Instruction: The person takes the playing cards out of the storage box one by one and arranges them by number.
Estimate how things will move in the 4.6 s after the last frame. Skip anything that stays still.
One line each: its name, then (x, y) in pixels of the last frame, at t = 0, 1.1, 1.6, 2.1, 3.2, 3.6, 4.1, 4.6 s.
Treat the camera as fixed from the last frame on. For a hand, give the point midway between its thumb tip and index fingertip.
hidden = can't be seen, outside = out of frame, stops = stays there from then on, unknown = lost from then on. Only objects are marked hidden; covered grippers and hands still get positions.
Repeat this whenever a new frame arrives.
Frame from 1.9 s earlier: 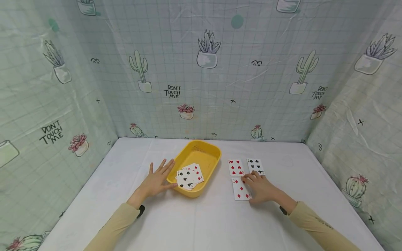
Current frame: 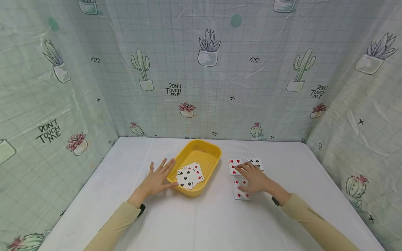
five of spades playing card: (185, 178) (185, 178) (185, 178) (185, 178) (186, 179) (187, 179) (188, 176) (193, 172)
right hand: (235, 178) (207, 168) (196, 170) (188, 176) (184, 180) (184, 180) (186, 177) (191, 172)

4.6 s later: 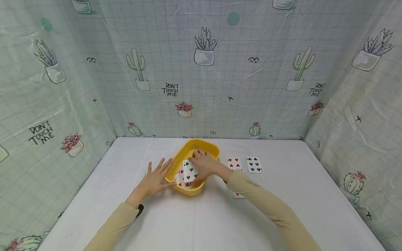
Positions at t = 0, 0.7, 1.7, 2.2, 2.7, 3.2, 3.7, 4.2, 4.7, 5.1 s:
five of spades playing card: (191, 171) (197, 167) (209, 169) (222, 172) (232, 175) (243, 177) (253, 179) (259, 181) (261, 184) (260, 186)
right hand: (188, 172) (195, 167) (208, 170) (221, 174) (232, 176) (243, 179) (253, 181) (260, 183) (261, 185) (261, 187)

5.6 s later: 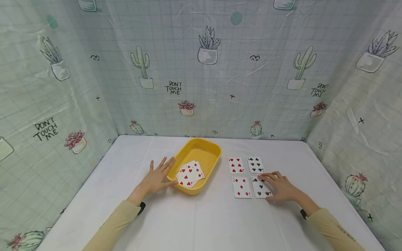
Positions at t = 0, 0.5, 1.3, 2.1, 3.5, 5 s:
right hand: (262, 188) (262, 188) (252, 178) (226, 170) (193, 169) (185, 178)

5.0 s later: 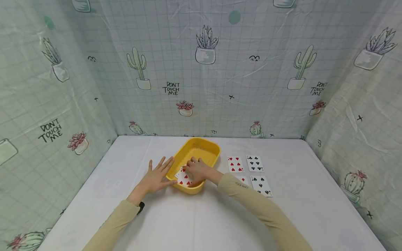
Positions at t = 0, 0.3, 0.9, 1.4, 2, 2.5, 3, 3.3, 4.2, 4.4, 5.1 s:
five of hearts playing card: (185, 177) (185, 177) (188, 173) (192, 170) (195, 168) (200, 167) (214, 169) (221, 171) (243, 177) (248, 180) (265, 182)
right hand: (184, 178) (184, 177) (184, 174) (191, 171) (194, 168) (200, 168) (214, 170) (221, 172) (244, 178) (249, 180) (266, 183)

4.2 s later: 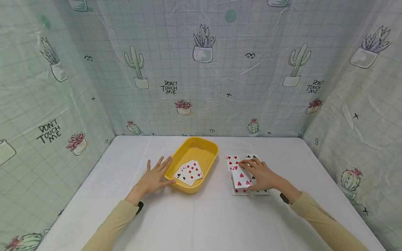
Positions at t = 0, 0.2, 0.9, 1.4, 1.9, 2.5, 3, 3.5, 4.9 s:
five of hearts playing card: (241, 176) (246, 178) (263, 180) (272, 181) (278, 182) stops
right hand: (242, 176) (247, 178) (264, 181) (274, 182) (279, 182) (279, 185) (279, 185) (278, 185) (240, 161)

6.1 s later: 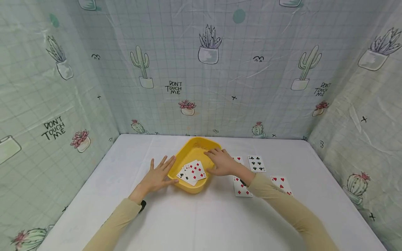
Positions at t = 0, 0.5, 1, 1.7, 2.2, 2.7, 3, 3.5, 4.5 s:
six of diamonds playing card: (197, 171) (197, 171) (197, 171) (195, 172) (193, 172) (193, 170) (194, 167) (199, 165) (220, 181)
right hand: (203, 162) (193, 168) (190, 173) (190, 175) (189, 173) (189, 171) (190, 168) (195, 165) (215, 182)

